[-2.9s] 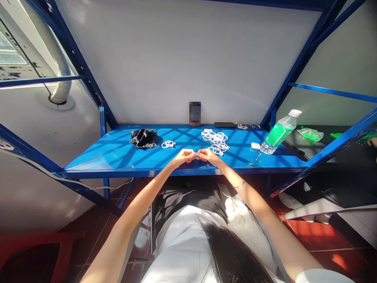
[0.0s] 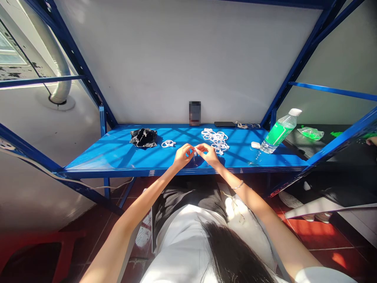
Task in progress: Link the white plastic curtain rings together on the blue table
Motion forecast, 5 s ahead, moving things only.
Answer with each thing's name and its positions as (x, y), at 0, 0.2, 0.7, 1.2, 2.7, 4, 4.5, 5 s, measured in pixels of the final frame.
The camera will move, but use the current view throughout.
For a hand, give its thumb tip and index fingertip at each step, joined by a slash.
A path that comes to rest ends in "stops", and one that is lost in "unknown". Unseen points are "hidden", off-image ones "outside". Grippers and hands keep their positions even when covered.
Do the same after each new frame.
left hand: (195, 151)/(195, 151) (195, 151)/(195, 151) (195, 151)/(195, 152) (196, 151)/(195, 151) (195, 152)/(194, 153) (195, 151)/(195, 153) (199, 154)/(196, 141) (198, 152)/(195, 143)

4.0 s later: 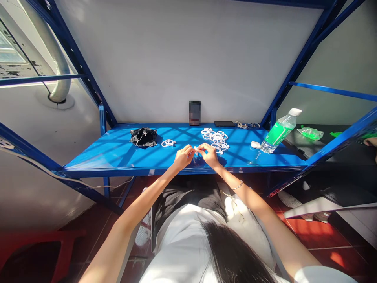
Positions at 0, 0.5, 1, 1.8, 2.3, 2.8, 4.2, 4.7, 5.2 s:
left hand: (195, 151)/(195, 153) (199, 153)/(196, 141) (198, 151)/(195, 143) (198, 152)/(194, 142) (196, 149)/(193, 140) (194, 147)/(194, 138) (195, 147)/(193, 148) (195, 148)/(194, 147) (195, 148)/(197, 147)

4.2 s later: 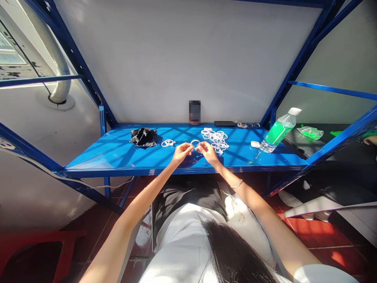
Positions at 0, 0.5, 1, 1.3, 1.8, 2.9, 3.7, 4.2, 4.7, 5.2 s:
white plastic curtain ring: (195, 145) (195, 147) (197, 151) (199, 150) (197, 147) (170, 143) (170, 145) stops
white plastic curtain ring: hidden hidden hidden hidden hidden hidden (209, 148) (198, 149) (190, 152) (190, 151)
left hand: (194, 147)/(193, 147) (195, 147)/(194, 147) (194, 147)/(197, 147) (196, 149)/(196, 148) (194, 146)/(193, 147) (168, 143)/(167, 144) (183, 146)/(184, 144) (198, 149)/(199, 149) (194, 146)/(194, 150) (194, 147)/(194, 150)
right hand: (198, 146)/(198, 146) (198, 147)/(198, 147) (197, 149)/(197, 148) (197, 148)/(197, 147) (198, 149)/(196, 143) (196, 151)/(195, 148) (205, 146)/(204, 150) (198, 146)/(198, 149) (195, 148)/(195, 150) (193, 155)/(193, 152)

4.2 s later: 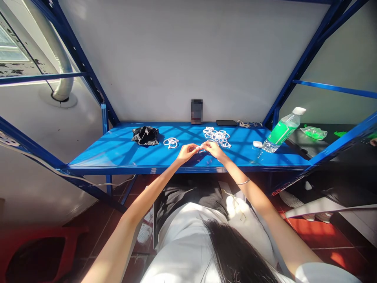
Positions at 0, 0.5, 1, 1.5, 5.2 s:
white plastic curtain ring: (200, 148) (191, 151) (192, 150) (195, 147) (197, 148)
left hand: (200, 148)/(200, 149) (196, 146)/(196, 149) (196, 146)/(196, 149) (199, 151)/(196, 143) (180, 194)/(198, 171)
right hand: (200, 145)/(200, 148) (197, 148)/(196, 150) (195, 154)/(195, 151) (199, 147)/(200, 144) (199, 146)/(199, 147)

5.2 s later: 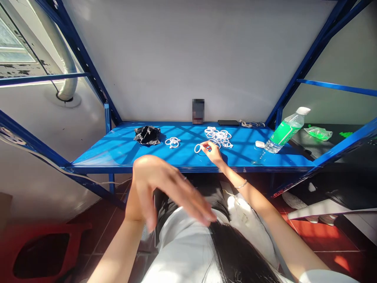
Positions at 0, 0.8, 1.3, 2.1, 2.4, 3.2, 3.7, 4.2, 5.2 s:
white plastic curtain ring: (198, 148) (197, 148) (198, 147) (199, 150) (200, 150) (199, 149) (200, 145) (200, 142) (200, 140)
left hand: (181, 193)/(199, 171) (202, 151)/(201, 144) (200, 149)/(201, 144) (201, 148)/(200, 146) (200, 148)/(199, 147) stops

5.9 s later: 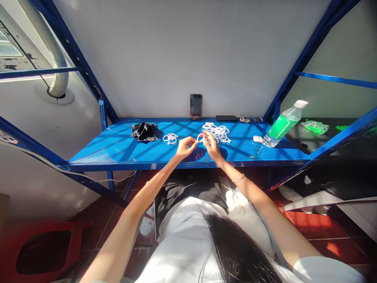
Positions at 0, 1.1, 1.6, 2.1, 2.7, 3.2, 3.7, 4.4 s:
right hand: (203, 139)/(201, 131) (205, 137)/(204, 142) (205, 137)/(203, 143) (202, 138)/(200, 142) (196, 145)/(197, 138) stops

